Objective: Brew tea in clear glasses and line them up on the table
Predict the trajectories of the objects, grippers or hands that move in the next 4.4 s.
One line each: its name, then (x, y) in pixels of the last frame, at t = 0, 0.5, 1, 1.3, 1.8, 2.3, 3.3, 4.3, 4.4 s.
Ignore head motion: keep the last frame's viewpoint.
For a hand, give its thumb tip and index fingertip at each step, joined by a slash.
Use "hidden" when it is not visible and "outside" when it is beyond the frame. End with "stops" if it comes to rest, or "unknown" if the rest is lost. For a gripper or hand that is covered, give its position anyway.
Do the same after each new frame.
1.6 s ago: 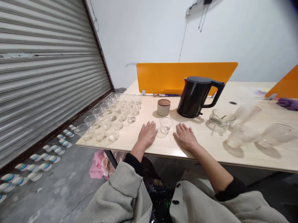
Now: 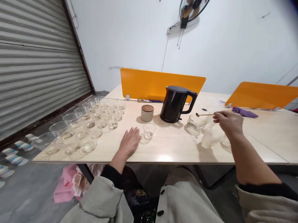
small gold spoon: (206, 115) (176, 116) (152, 126) (149, 126) (152, 127) (151, 127) (151, 126) (198, 122) (198, 122)
left hand: (139, 136)/(139, 130) (142, 136)/(140, 128) (154, 137)/(145, 121) (153, 136)/(148, 125) stops
right hand: (214, 113)/(213, 115) (188, 115)/(189, 116) (157, 122)/(156, 126) (151, 120)/(152, 124) (155, 119)/(155, 122) (156, 118)/(155, 123) (157, 119)/(155, 123) (202, 120)/(201, 119) (199, 121)/(200, 119)

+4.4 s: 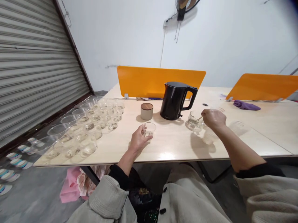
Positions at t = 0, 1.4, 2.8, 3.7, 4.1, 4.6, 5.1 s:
left hand: (152, 136)/(147, 125) (142, 135)/(145, 127) (141, 135)/(141, 129) (139, 135)/(140, 129) stops
right hand: (200, 117)/(202, 115) (149, 136)/(150, 128) (154, 138)/(158, 128) stops

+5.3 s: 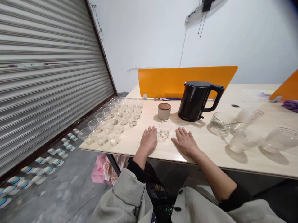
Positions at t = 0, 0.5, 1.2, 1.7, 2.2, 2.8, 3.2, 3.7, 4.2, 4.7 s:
clear cup with tea: (165, 130) (165, 130) (165, 130) (165, 129) (148, 131) (130, 126) (130, 128) stops
left hand: (155, 135)/(157, 129) (155, 135)/(157, 129) (155, 135)/(157, 129) (158, 146)/(157, 138) (160, 146)/(157, 138) (161, 145)/(159, 137) (161, 145)/(159, 139) (157, 147)/(158, 140) (157, 149)/(157, 142) (157, 150)/(158, 142)

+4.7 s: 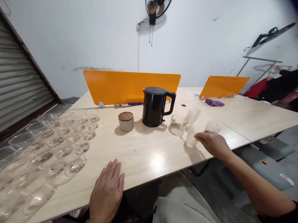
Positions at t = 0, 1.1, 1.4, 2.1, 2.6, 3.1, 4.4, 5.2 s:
empty clear cup: (192, 136) (128, 138) stops
tea canister with wooden lid: (126, 121) (126, 121) (126, 121) (126, 121) (126, 121) (126, 121) (124, 119) (141, 127)
left hand: (122, 174)/(121, 163) (122, 171)/(121, 160) (122, 171)/(121, 160) (121, 171)/(120, 160) (122, 171)/(121, 160) (122, 170)/(121, 159) (122, 170)/(121, 159) (124, 171)/(120, 157)
right hand: (199, 136)/(195, 137) (130, 141)/(128, 145) (129, 141)/(128, 146) (137, 122)/(138, 116) (128, 141)/(129, 122) (128, 139)/(130, 118) (119, 119)/(125, 106) (138, 129)/(139, 109)

